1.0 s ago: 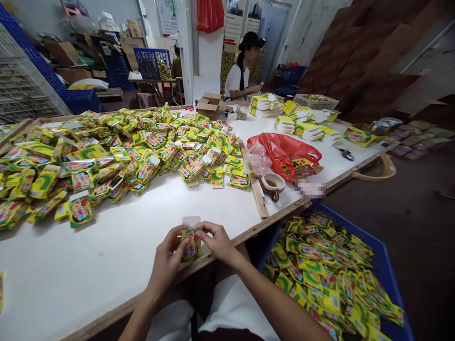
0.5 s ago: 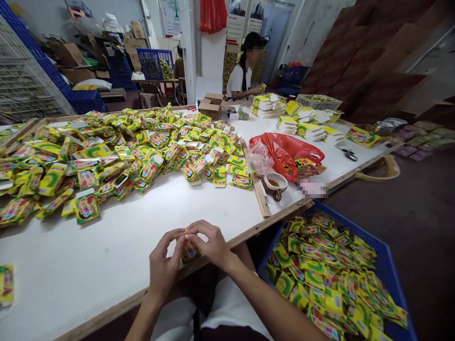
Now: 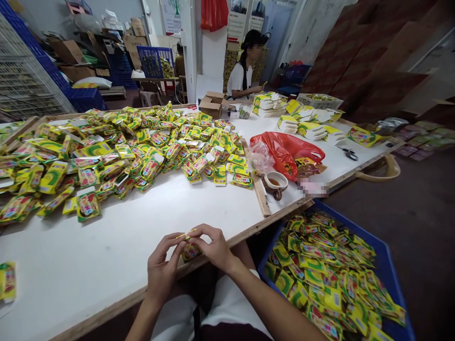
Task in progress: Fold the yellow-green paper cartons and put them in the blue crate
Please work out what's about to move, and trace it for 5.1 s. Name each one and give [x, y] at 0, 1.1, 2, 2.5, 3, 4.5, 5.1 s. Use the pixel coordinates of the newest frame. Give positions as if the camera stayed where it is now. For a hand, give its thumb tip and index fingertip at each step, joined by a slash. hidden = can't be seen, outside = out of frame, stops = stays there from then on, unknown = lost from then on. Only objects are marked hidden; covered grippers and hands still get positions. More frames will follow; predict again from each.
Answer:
yellow-green paper carton: [242, 181] [205, 230] [202, 238] [199, 240] hidden hidden hidden
yellow-green paper carton: [7, 282] [7, 282] [7, 282] [7, 282] [22, 269] [172, 247] [172, 241]
left hand: [184, 244]/[187, 238] [200, 228]/[196, 219] [197, 232]/[198, 228] [195, 234]/[199, 228] [56, 269]/[39, 270] [184, 230]/[186, 228] [182, 237]/[186, 232]
right hand: [191, 237]/[188, 237] [204, 232]/[209, 216] [202, 226]/[199, 224] [203, 226]/[200, 226] [266, 226]/[264, 222] [190, 223]/[188, 226] [188, 231]/[185, 231]

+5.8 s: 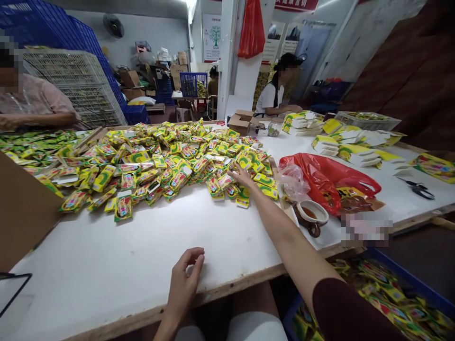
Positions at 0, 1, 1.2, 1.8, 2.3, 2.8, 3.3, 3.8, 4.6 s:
yellow-green paper carton: hidden [210, 262] [211, 268] [208, 274] [208, 274] [208, 274] hidden hidden hidden
yellow-green paper carton: hidden [220, 238] [220, 238] [220, 238] [220, 238] [220, 238] [221, 241] [215, 268] [215, 269]
left hand: [203, 258]/[204, 254] [206, 262]/[201, 243] [208, 267]/[208, 253] [203, 258]/[205, 253] [202, 265]/[205, 258] [203, 263]/[204, 257] [215, 244]/[208, 239] [208, 259]/[206, 248] [209, 254]/[212, 251]
right hand: [229, 170]/[234, 165] [221, 260]/[223, 247] [219, 257]/[215, 255] [209, 253]/[206, 252] [208, 259]/[207, 256] [210, 259]/[209, 258] [286, 263]/[284, 262] [221, 255]/[219, 247] [217, 250]/[214, 250]

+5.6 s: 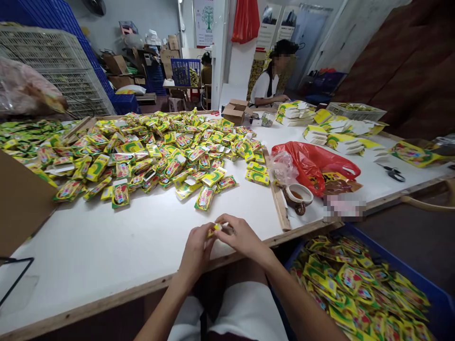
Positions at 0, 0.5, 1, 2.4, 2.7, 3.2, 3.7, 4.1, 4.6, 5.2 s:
yellow-green paper carton: [218, 229] [212, 240] [208, 242] [207, 243] [207, 246] [207, 246] hidden hidden hidden hidden
yellow-green paper carton: [205, 198] [205, 198] [205, 198] [205, 198] [205, 198] [205, 198] [204, 198] [220, 229] [211, 239] [211, 242]
left hand: [213, 238]/[214, 226] [208, 240]/[205, 223] [206, 242]/[208, 228] [203, 237]/[207, 231] [202, 240]/[207, 234] [202, 235]/[205, 232] [205, 206]/[196, 196] [215, 230]/[210, 213] [206, 230]/[207, 224] [207, 226]/[209, 227]
right hand: [219, 231]/[218, 222] [217, 231]/[219, 224] [212, 230]/[208, 227] [211, 226]/[209, 229] [210, 233]/[208, 232] [208, 229]/[206, 231] [303, 242]/[303, 244] [227, 226]/[229, 218] [215, 222]/[214, 222] [212, 222]/[211, 226]

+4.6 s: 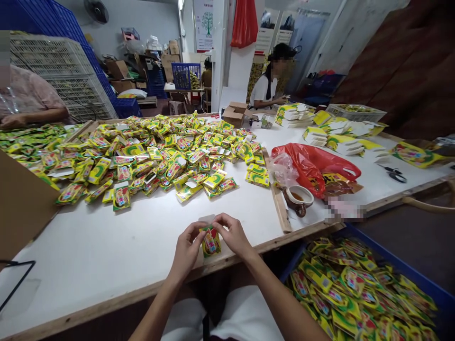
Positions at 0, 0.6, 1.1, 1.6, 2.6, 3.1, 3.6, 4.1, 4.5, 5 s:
yellow-green paper carton: [210, 241] [211, 244] [256, 244] hidden hidden hidden hidden hidden hidden hidden
yellow-green paper carton: [188, 191] [188, 191] [188, 191] [199, 218] [207, 248] stops
left hand: [206, 232]/[206, 226] [207, 228]/[209, 229] [199, 217]/[193, 205] [193, 210]/[197, 211] [203, 239]/[204, 234] [202, 234]/[204, 231] [200, 231]/[203, 232] [201, 238]/[196, 237] [199, 231]/[196, 237] [203, 238]/[202, 235]
right hand: [215, 224]/[214, 224] [212, 223]/[211, 228] [260, 229]/[256, 231] [230, 238]/[226, 233] [210, 235]/[206, 233] [208, 230]/[204, 231] [207, 227]/[204, 230] [209, 235]/[206, 233] [209, 234]/[204, 234] [208, 235]/[202, 233]

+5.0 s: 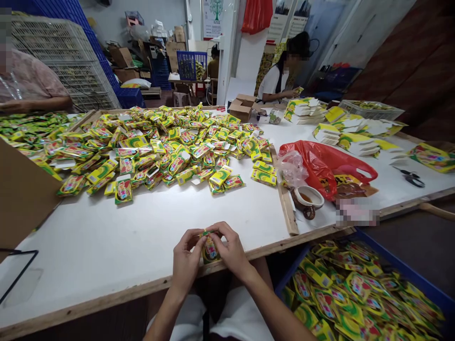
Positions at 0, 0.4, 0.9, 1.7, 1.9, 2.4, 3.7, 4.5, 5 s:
yellow-green paper carton: [210, 247] [317, 263] hidden hidden hidden hidden hidden hidden hidden
yellow-green paper carton: [220, 175] [220, 175] [229, 194] [211, 246] [210, 246] [211, 246] hidden hidden hidden
yellow-green paper carton: [216, 188] [216, 188] [219, 184] [215, 185] [215, 185] [215, 185] [219, 237] [218, 247] [218, 244]
left hand: [206, 238]/[205, 234] [212, 209]/[211, 202] [217, 197]/[220, 200] [208, 238]/[211, 232] [207, 237]/[207, 227] [205, 231]/[208, 229] [219, 244]/[207, 225] [216, 240]/[217, 234] [213, 231]/[215, 231]
right hand: [212, 234]/[205, 232] [313, 243]/[310, 240] [248, 228]/[247, 219] [219, 230]/[213, 229] [216, 228]/[212, 222] [213, 227]/[210, 229] [222, 232]/[227, 222] [222, 235]/[218, 232] [221, 226]/[218, 227]

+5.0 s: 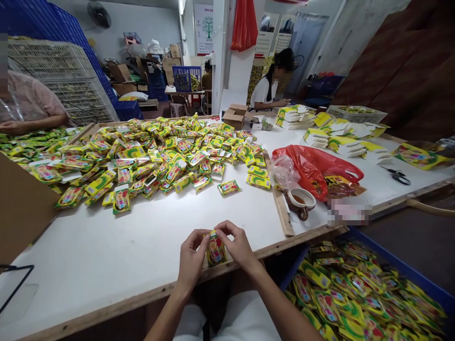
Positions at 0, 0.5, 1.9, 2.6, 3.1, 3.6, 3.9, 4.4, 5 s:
yellow-green paper carton: [228, 189] [228, 189] [218, 244] [217, 250] [217, 249] hidden hidden hidden hidden
yellow-green paper carton: [202, 183] [202, 183] [202, 183] [202, 183] [202, 183] [202, 183] [217, 204] [216, 249] [217, 251]
left hand: [210, 236]/[212, 235] [211, 242]/[214, 237] [212, 242]/[209, 230] [213, 239]/[214, 238] [211, 238]/[213, 236] [202, 194]/[199, 191] [204, 201]/[208, 201] [210, 244]/[212, 236] [212, 240]/[214, 237]
right hand: [218, 230]/[215, 231] [220, 237]/[217, 236] [226, 230]/[226, 225] [218, 235]/[214, 236] [215, 234]/[212, 234] [307, 244]/[304, 242] [253, 236]/[249, 235] [221, 238]/[219, 233] [218, 237]/[214, 236]

